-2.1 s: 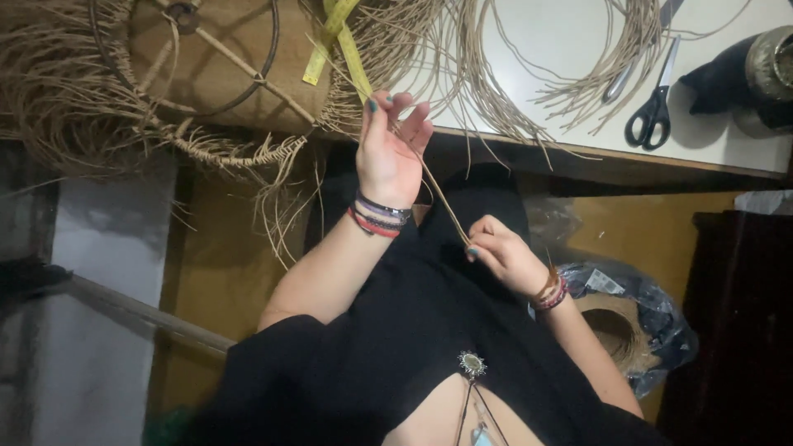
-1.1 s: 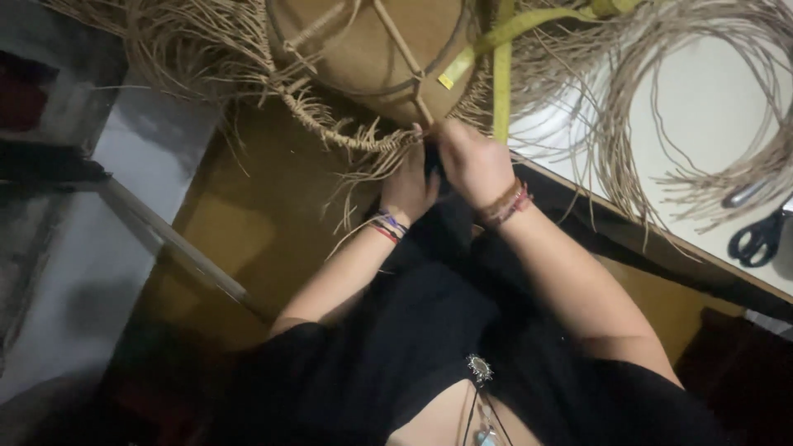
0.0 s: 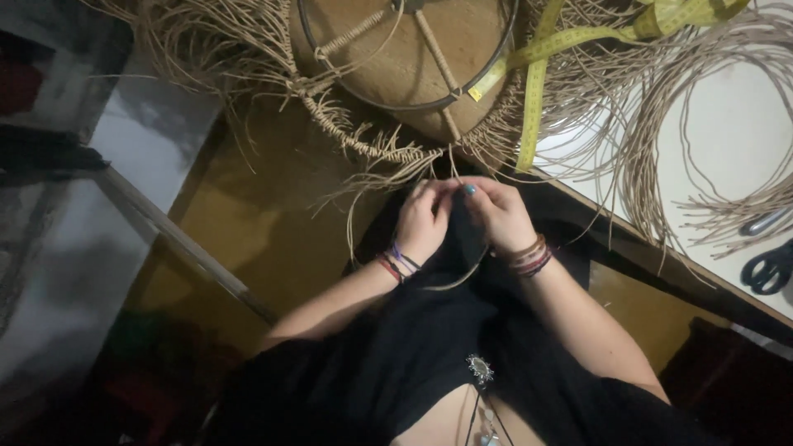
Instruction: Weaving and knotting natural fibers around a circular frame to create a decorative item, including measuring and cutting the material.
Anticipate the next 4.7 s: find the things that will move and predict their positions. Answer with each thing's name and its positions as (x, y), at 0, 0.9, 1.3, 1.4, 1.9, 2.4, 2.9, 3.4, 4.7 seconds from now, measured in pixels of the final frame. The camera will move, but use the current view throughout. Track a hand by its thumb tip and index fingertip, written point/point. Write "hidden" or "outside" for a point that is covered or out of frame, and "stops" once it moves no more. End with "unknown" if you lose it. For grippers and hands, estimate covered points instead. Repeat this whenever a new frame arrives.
tan fiber strand: (454, 177) (457, 169) (452, 188) (453, 188) (448, 165) (447, 155) (443, 168) (439, 165) (425, 156)
left hand: (451, 194)/(454, 188) (455, 141)/(456, 137) (428, 177)/(439, 156) (439, 215)/(442, 153) (388, 110)/(392, 149) (367, 114)/(372, 153) (440, 191)/(449, 179) (436, 202)/(440, 197) (425, 177)/(413, 159)
right hand: (468, 188)/(455, 183) (469, 179)/(467, 170) (462, 179)/(453, 185) (462, 177)/(451, 185) (457, 173)/(462, 180) (462, 171)/(451, 159) (441, 206)/(435, 188) (486, 176)/(477, 161) (446, 152)/(444, 131)

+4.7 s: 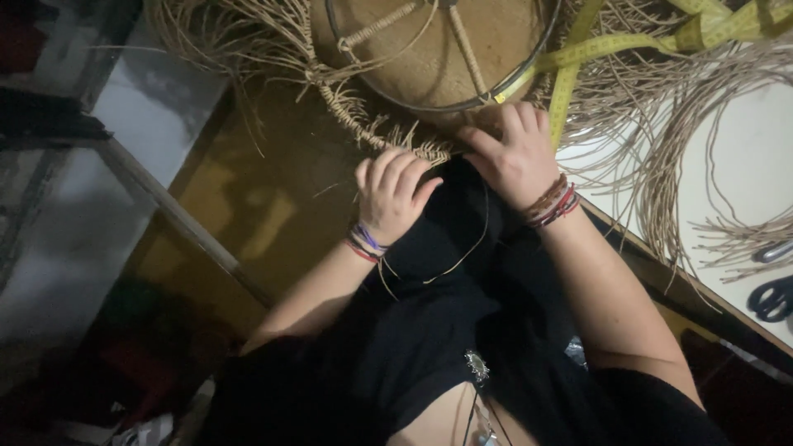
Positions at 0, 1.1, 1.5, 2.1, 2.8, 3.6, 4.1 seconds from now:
left hand: (441, 180)/(430, 160) (346, 149)/(348, 145) (310, 97)/(306, 92) (312, 97)/(308, 88) (312, 90)/(308, 89) (331, 114)/(313, 109) (334, 115)/(312, 104)
right hand: (465, 154)/(466, 134) (462, 168)/(450, 141) (478, 158)/(460, 138) (492, 162)/(478, 134) (496, 161)/(478, 141) (490, 163)/(479, 134) (468, 170)/(459, 144)

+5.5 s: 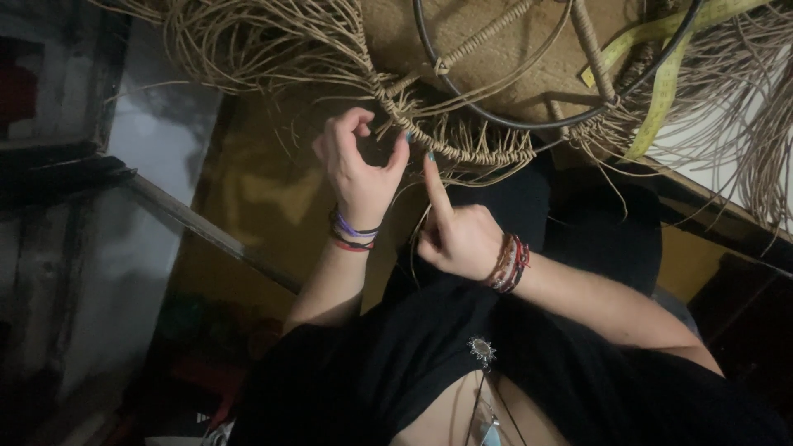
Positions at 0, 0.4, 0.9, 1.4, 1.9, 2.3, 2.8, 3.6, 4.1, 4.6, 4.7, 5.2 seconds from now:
left hand: (403, 135)/(368, 115) (403, 134)/(373, 128) (437, 174)/(448, 153) (447, 178)/(456, 163) (457, 180)/(469, 160) (469, 187)/(481, 164) (476, 176)/(489, 161) (473, 169)/(492, 161) (473, 169)/(489, 162) (471, 167)/(485, 163) (473, 167)/(487, 163) (506, 166)/(517, 161)
right hand: (425, 243)/(431, 159) (428, 240)/(438, 157) (451, 245)/(448, 175) (458, 254)/(450, 188) (459, 254)/(452, 190) (460, 254)/(453, 192) (462, 253)/(456, 192) (472, 240)/(491, 169) (477, 239)/(502, 166) (485, 236)/(516, 164) stops

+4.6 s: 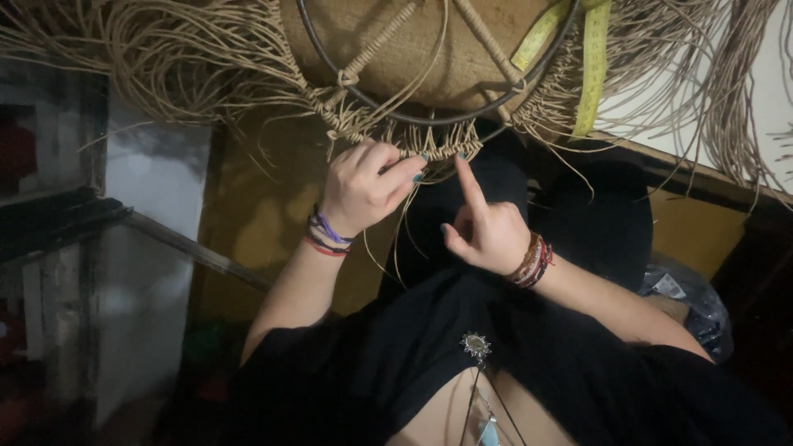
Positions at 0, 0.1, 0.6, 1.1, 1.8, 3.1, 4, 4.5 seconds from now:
left hand: (408, 166)/(423, 160) (409, 165)/(425, 159) (440, 160)/(453, 154) (442, 154)/(460, 151) (450, 160)/(463, 150) (784, 152)/outside outside (787, 87)/outside
right hand: (445, 230)/(462, 156) (445, 232)/(462, 157) (450, 232)/(463, 158) (455, 228)/(472, 154) (465, 221)/(491, 146) outside outside outside

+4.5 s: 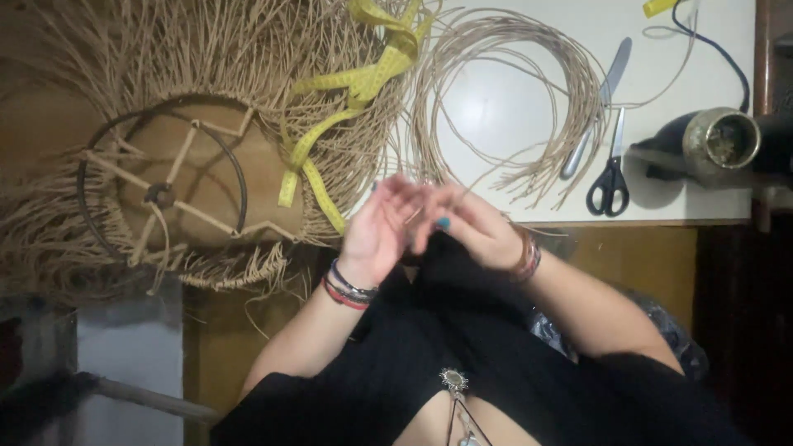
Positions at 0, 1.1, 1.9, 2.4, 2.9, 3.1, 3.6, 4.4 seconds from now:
tan fiber strand: (428, 208) (425, 334) (423, 296) (405, 287) (368, 329) (364, 329) (282, 270) (298, 278)
left hand: (380, 178)/(401, 178) (396, 293)/(415, 272) (368, 255)/(381, 259) (353, 236)/(362, 240) (301, 336)/(333, 352) (332, 328)/(346, 329) (319, 263)/(292, 247) (284, 282)/(290, 278)
right hand: (435, 222)/(416, 219) (439, 334)/(426, 344) (453, 305)/(435, 307) (441, 314)/(442, 325) (439, 311)/(431, 311) (418, 298)/(408, 291) (284, 248)/(284, 248) (321, 283)/(325, 278)

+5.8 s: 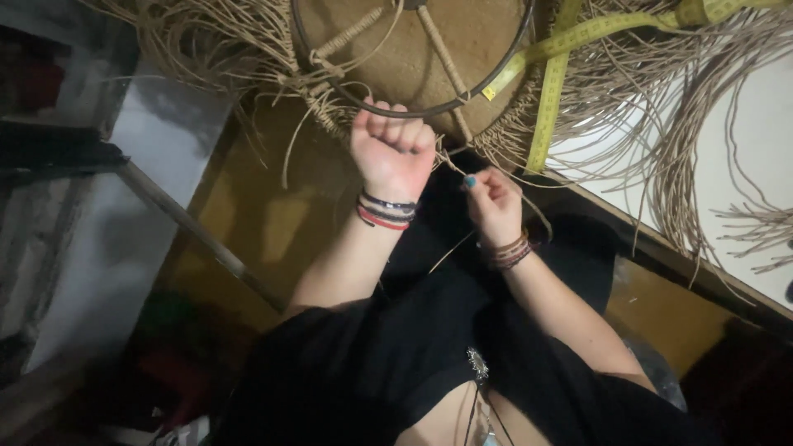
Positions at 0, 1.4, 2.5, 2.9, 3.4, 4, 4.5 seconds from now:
tan fiber strand: hidden hidden outside (735, 213) (643, 292) (611, 334) (615, 333)
left hand: (370, 99)/(376, 138) (438, 232)/(449, 217) (750, 130)/(781, 141) outside (666, 227)/(678, 234) (662, 253)/(681, 248) (692, 287)/(712, 295)
right hand: (468, 177)/(465, 184) (693, 225)/(685, 208) outside (763, 314)/(722, 309) (737, 293)/(708, 293) (648, 296)/(624, 299) (672, 330)/(641, 330)

